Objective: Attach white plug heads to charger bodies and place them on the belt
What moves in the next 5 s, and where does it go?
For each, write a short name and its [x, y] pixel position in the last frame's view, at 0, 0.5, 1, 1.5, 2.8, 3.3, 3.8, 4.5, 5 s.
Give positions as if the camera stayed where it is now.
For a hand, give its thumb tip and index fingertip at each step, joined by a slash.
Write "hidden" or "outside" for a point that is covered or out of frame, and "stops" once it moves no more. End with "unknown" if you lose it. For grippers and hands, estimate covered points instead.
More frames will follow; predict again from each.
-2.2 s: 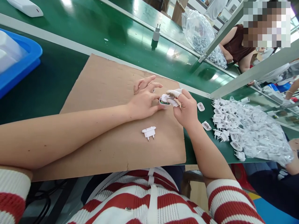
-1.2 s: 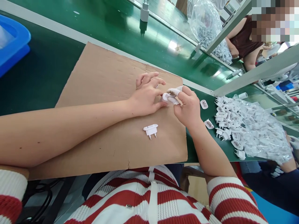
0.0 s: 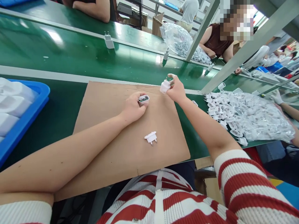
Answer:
white charger body: [164, 89] [96, 65] stops
white two-pin plug head: [166, 83] [91, 57] stops
white charger body: [143, 100] [143, 102] [152, 106] [152, 107] [151, 106] [152, 106] [151, 105] [151, 109] [150, 109]
white two-pin plug head: [195, 103] [195, 103] [193, 106] [158, 98] [150, 104] [152, 105] [153, 103] stops
white two-pin plug head: [151, 138] [151, 138] [151, 138] [151, 138] [151, 138] [151, 138] [151, 138] [155, 129] [161, 123]
left hand: [148, 105]/[147, 98] [148, 106]/[146, 99] [155, 111]/[153, 104] [155, 110]/[154, 106] [155, 111]/[152, 110] [155, 111]/[152, 109] [155, 110]/[153, 106] [156, 113]/[151, 91] [155, 108]/[153, 105]
right hand: [167, 90]/[168, 77] [175, 85]/[174, 77] [190, 110]/[191, 103] [156, 100]/[156, 90] [160, 105]/[153, 105] [159, 105]/[151, 100] [164, 114]/[170, 96] [155, 135]/[149, 126] [165, 114]/[160, 108]

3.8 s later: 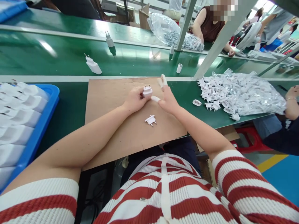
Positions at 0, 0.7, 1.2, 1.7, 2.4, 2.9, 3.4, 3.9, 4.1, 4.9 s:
white charger body: [147, 94] [148, 97] [147, 98] [147, 96] [133, 80] [114, 67] [100, 65] stops
white two-pin plug head: [147, 90] [148, 89] [149, 90] [148, 90] [131, 73] [113, 59] [98, 58] [98, 58] hidden hidden
white charger body: [179, 68] [179, 68] [179, 68] [179, 68] [179, 68] [179, 68] [157, 86] [157, 94] [157, 94] [155, 96]
white two-pin plug head: [150, 120] [152, 113] [157, 108] [157, 108] [156, 108] [163, 99] [170, 88] [164, 86] [158, 88] [156, 92]
left hand: [150, 97]/[149, 94] [152, 99]/[144, 79] [150, 94]/[148, 93] [150, 95]/[148, 95] [135, 78]/[132, 75] [139, 67]/[128, 56] [159, 90]/[157, 90] [160, 98]/[158, 96] [159, 98]/[158, 97] [159, 98]/[157, 99]
right hand: [159, 99]/[161, 81] [153, 117]/[146, 110] [159, 98]/[154, 93] [157, 96]/[151, 95] [157, 115]/[152, 105] [163, 106]/[161, 101] [169, 87]/[168, 88] [164, 88]/[163, 84] [161, 89]/[158, 87] [162, 91]/[157, 93]

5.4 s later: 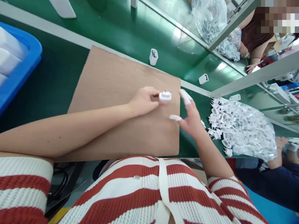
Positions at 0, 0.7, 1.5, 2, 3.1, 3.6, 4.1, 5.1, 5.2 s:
white charger body: [164, 99] outside stops
white charger body: [154, 57] [142, 49] [167, 104] [159, 109] [159, 109] [160, 103] [143, 79] [99, 19] [99, 19]
white two-pin plug head: [203, 124] [193, 119] [178, 114] [163, 106] [162, 107] [160, 98] [143, 74] [94, 4] [94, 4]
white charger body: [203, 79] [203, 79] [203, 79] [203, 79] [203, 79] [203, 79] [203, 79] [151, 85] [152, 93]
handful of white plug heads: hidden hidden hidden hidden hidden [227, 130] [214, 120] [199, 116] [199, 116]
left hand: [165, 99]/[163, 95] [147, 55]/[134, 48] [165, 114]/[169, 98] [166, 116]/[162, 112] [164, 114]/[158, 113] [159, 102]/[154, 97] unknown
right hand: [176, 113]/[180, 97] [192, 117]/[191, 113] [178, 114]/[179, 107] [170, 108]/[165, 108] [167, 111]/[163, 112] [184, 118]/[191, 108] [209, 122]/[214, 118] [187, 80]/[184, 71] [188, 82]/[185, 71]

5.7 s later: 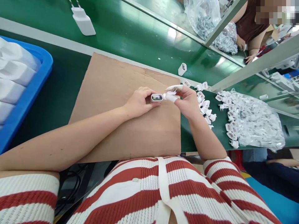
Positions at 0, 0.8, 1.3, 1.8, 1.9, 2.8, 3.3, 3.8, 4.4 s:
white charger body: [157, 98] [136, 96] [133, 98] [126, 104] [129, 103] [112, 34] [85, 28] stops
white two-pin plug head: hidden [110, 93] [113, 97] [101, 107] [109, 106] [108, 27] [78, 15] [78, 15] hidden
white charger body: [182, 69] [182, 69] [182, 69] [182, 69] [182, 69] [182, 69] [146, 65] [151, 94] [155, 98]
white two-pin plug head: hidden hidden hidden hidden hidden [188, 88] [176, 99] [170, 102] [168, 99]
left hand: [159, 105]/[158, 97] [158, 103]/[156, 102] [158, 103]/[155, 102] [157, 103]/[154, 103] [158, 103]/[154, 103] [128, 40]/[102, 17] [148, 71]/[145, 60] [157, 104]/[152, 82] [159, 105]/[159, 95]
right hand: [169, 95]/[169, 90] [159, 97]/[158, 91] [158, 97]/[156, 94] [158, 97]/[156, 93] [158, 96]/[157, 92] [185, 92]/[186, 84] [168, 99]/[166, 93] [167, 104]/[167, 95] [168, 98]/[172, 87]

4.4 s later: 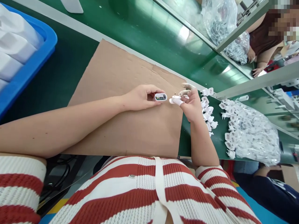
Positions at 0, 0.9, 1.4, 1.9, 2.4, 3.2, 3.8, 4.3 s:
white charger body: [161, 97] [155, 97] [159, 99] [170, 83] [171, 44] [166, 43] stops
white two-pin plug head: [175, 100] [158, 97] [163, 98] [174, 78] [175, 36] [170, 34] stops
white charger body: hidden hidden hidden hidden hidden hidden [225, 87] [215, 80]
left hand: [163, 104]/[164, 94] [162, 101]/[161, 101] [164, 103]/[160, 99] [161, 86]/[156, 76] [151, 60]/[158, 34] [211, 88]/[204, 84] [218, 90]/[210, 90] [214, 87]/[212, 84]
right hand: [173, 98]/[179, 88] [163, 96]/[160, 91] [163, 98]/[161, 88] [188, 108]/[184, 101] [199, 111]/[200, 101] [231, 130]/[231, 130] [227, 135]/[229, 130] [214, 130]/[211, 123]

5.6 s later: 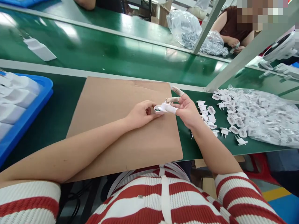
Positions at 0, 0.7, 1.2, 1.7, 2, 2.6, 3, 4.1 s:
white two-pin plug head: [167, 107] [168, 102] [160, 110] [161, 111] [161, 108] [158, 100] [158, 104] hidden
left hand: [162, 115]/[159, 108] [163, 117]/[162, 112] [162, 116]/[160, 115] [162, 116]/[160, 115] [157, 111]/[162, 108] stops
right hand: [166, 107]/[169, 95] [167, 106]/[171, 94] [164, 110]/[160, 105] [166, 110]/[161, 109] [160, 114]/[165, 95] [163, 113]/[164, 110] [163, 114]/[163, 102] [192, 112]/[186, 106]

